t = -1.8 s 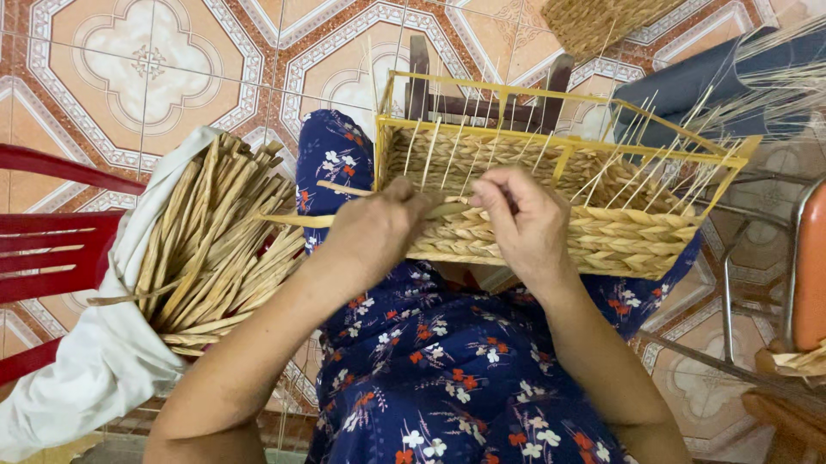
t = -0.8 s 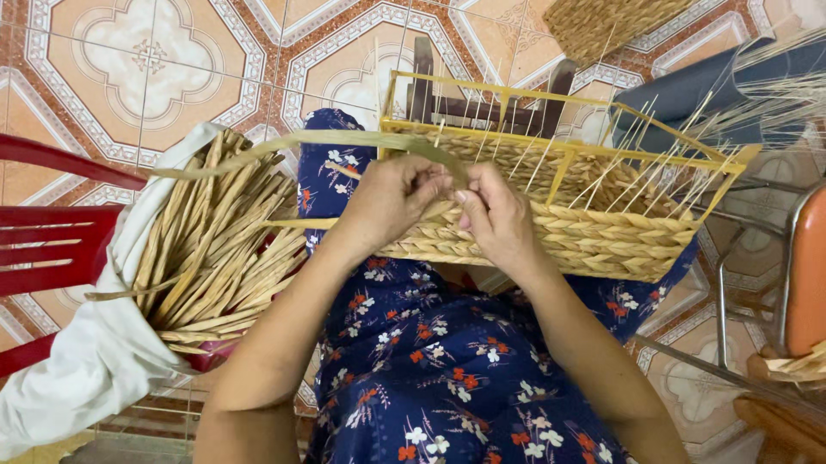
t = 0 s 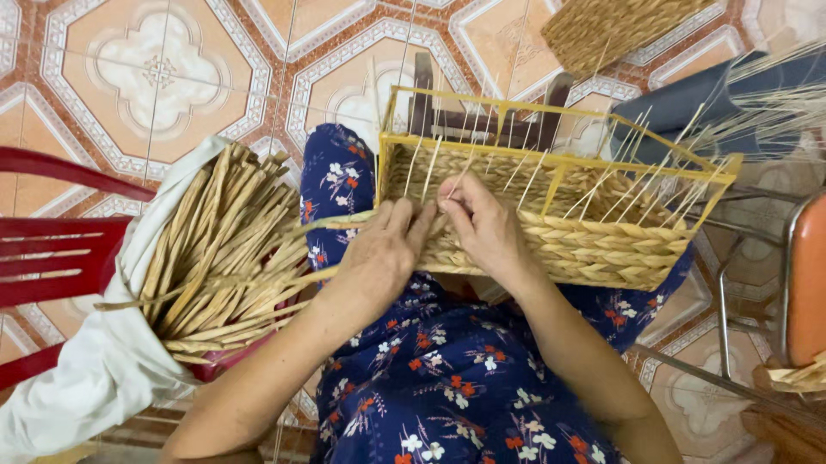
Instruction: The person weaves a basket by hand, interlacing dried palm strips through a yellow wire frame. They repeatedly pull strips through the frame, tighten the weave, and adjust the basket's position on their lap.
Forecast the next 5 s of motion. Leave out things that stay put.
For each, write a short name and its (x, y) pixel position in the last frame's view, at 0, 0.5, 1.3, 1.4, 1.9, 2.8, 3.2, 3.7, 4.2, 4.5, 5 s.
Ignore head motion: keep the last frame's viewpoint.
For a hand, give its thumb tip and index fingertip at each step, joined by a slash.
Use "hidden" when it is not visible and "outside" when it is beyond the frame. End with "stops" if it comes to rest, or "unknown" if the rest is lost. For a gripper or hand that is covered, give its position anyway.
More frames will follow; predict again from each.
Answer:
woven basket with yellow wire frame: (545, 200) (538, 215) (540, 205) (539, 206) (537, 202) stops
greenish-brown palm strip: (303, 229) (306, 225) (310, 219) (307, 215) (390, 232) (295, 169) (336, 146) (433, 215) (374, 208) (268, 194) (353, 231)
pale yellow palm strip: (310, 277) (403, 214) (348, 234) (337, 224) (374, 216) (253, 286) (407, 214) (291, 256) (382, 224) (377, 223) (350, 215)
left hand: (414, 248)/(426, 204) (398, 223)/(397, 205) (410, 197)/(420, 191) (411, 209)/(418, 186) (357, 211)/(347, 203) (381, 218)/(366, 210) (395, 196)/(393, 194) (401, 194)/(404, 194) (370, 215)/(351, 212) (370, 234)/(357, 194) (343, 222)/(341, 204)
right hand: (445, 202)/(449, 192) (415, 222)/(419, 209) (440, 199)/(436, 193) (432, 199)/(430, 194) (420, 200)/(424, 195) (407, 204)/(411, 197) (430, 197)/(431, 189) (431, 194)/(433, 191) (405, 201)/(403, 190) (410, 197)/(410, 184) (382, 223)/(383, 202)

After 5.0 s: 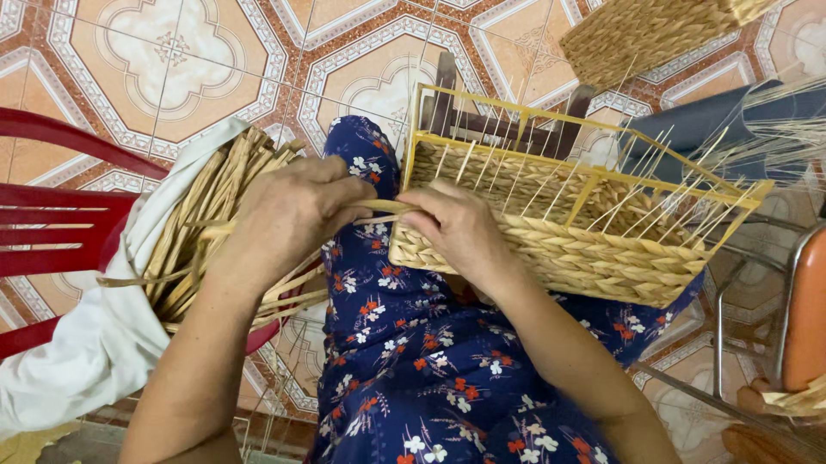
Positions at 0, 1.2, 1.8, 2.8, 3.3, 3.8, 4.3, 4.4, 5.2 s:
woven basket with yellow wire frame: (568, 204) (565, 220) (570, 217) (565, 204) (566, 202) (566, 203) (573, 212) (587, 220) (585, 266)
greenish-brown palm strip: (368, 220) (372, 241) (370, 256) (350, 245) (365, 238) (374, 215) (383, 193) (402, 170) (527, 277)
pale yellow palm strip: (374, 205) (332, 187) (413, 154) (322, 186) (272, 178) (254, 167) (272, 166) (275, 175) (526, 326)
left hand: (367, 211)/(366, 193) (401, 184)/(409, 196) (370, 192)/(376, 181) (235, 165)/(290, 180) (357, 215)/(359, 220) (393, 199)/(395, 186) (407, 185)/(401, 188) (400, 153)/(405, 153) (466, 250)/(479, 190)
right hand: (403, 215)/(406, 195) (420, 190)/(426, 191) (445, 199)/(439, 181) (476, 201)/(468, 189) (413, 196)/(413, 185) (418, 196)/(417, 188) (417, 183)/(430, 177) (441, 176)/(452, 172) (701, 314)/(717, 299)

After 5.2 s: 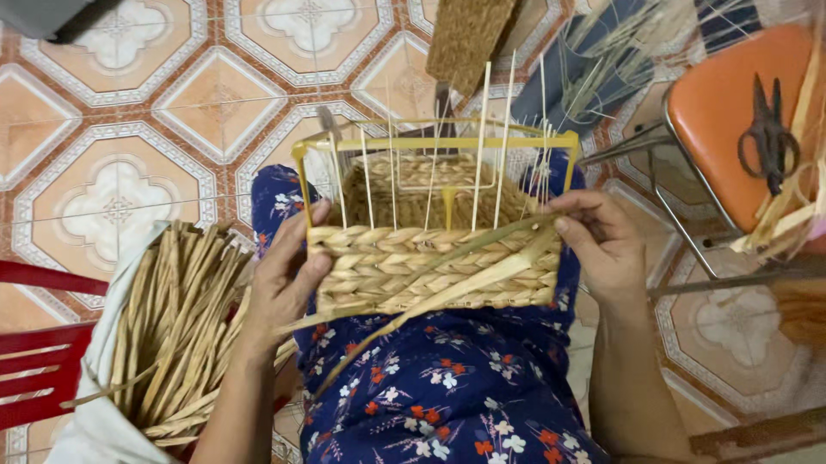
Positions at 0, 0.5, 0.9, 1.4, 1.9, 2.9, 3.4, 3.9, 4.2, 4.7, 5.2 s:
woven basket with yellow wire frame: (436, 226) (445, 240) (443, 238) (434, 234) (424, 236) (433, 233) (431, 234) (429, 236) (432, 238) stops
greenish-brown palm strip: (432, 264) (427, 300) (527, 250) (498, 230) (434, 182) (383, 254) (385, 270) (358, 252) (306, 299) (312, 344) (471, 287)
pale yellow palm strip: (432, 302) (457, 319) (520, 293) (544, 257) (345, 352) (519, 303) (539, 281) (480, 246) (420, 244) (362, 274) (481, 272)
left hand: (328, 256)/(322, 207) (362, 283)/(350, 260) (516, 289)/(525, 281) (534, 308)/(537, 268) (564, 325)/(580, 279) (504, 280)/(513, 256) (492, 294)/(528, 254) (547, 321)/(528, 297) (511, 263)/(508, 253) (545, 288)/(561, 245) (446, 288)/(449, 272)
right hand: (559, 220)/(559, 201) (552, 271)/(561, 247) (557, 255)/(562, 245) (555, 259)/(555, 245) (558, 256)/(559, 245) (543, 260)/(534, 248) (582, 252)/(580, 232) (529, 259)/(529, 251) (535, 260)/(534, 250) (527, 250)/(523, 242) (527, 252)/(531, 248)

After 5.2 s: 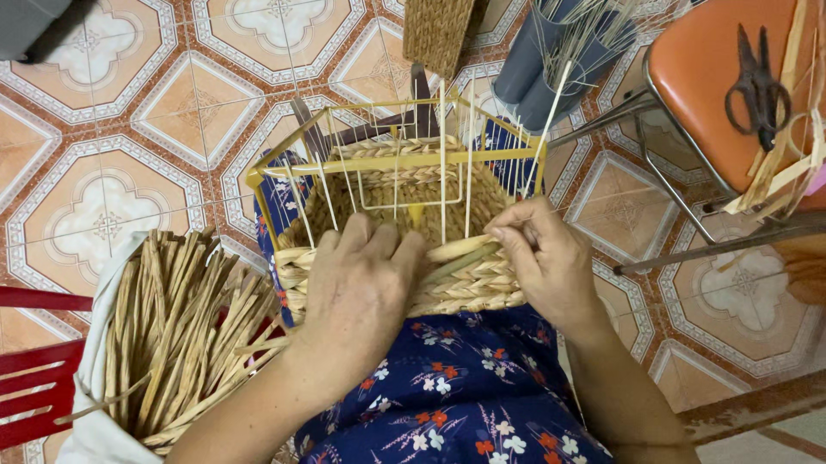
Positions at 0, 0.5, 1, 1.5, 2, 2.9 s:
greenish-brown palm strip: (452, 267) (275, 284) (538, 132) (354, 240) (302, 249) (326, 227)
pale yellow palm strip: (452, 249) (469, 235) (286, 271) (316, 316) (370, 286) (459, 237)
left hand: (413, 268)/(415, 251) (415, 270)/(428, 245) (479, 236)/(463, 232) (455, 261)/(448, 231) (432, 297)/(431, 233) (438, 256)/(431, 253)
right hand: (501, 225)/(504, 220) (491, 247)/(486, 225) (498, 228)/(499, 217) (483, 232)/(473, 223) (495, 218)/(497, 201) (466, 235)/(461, 228)

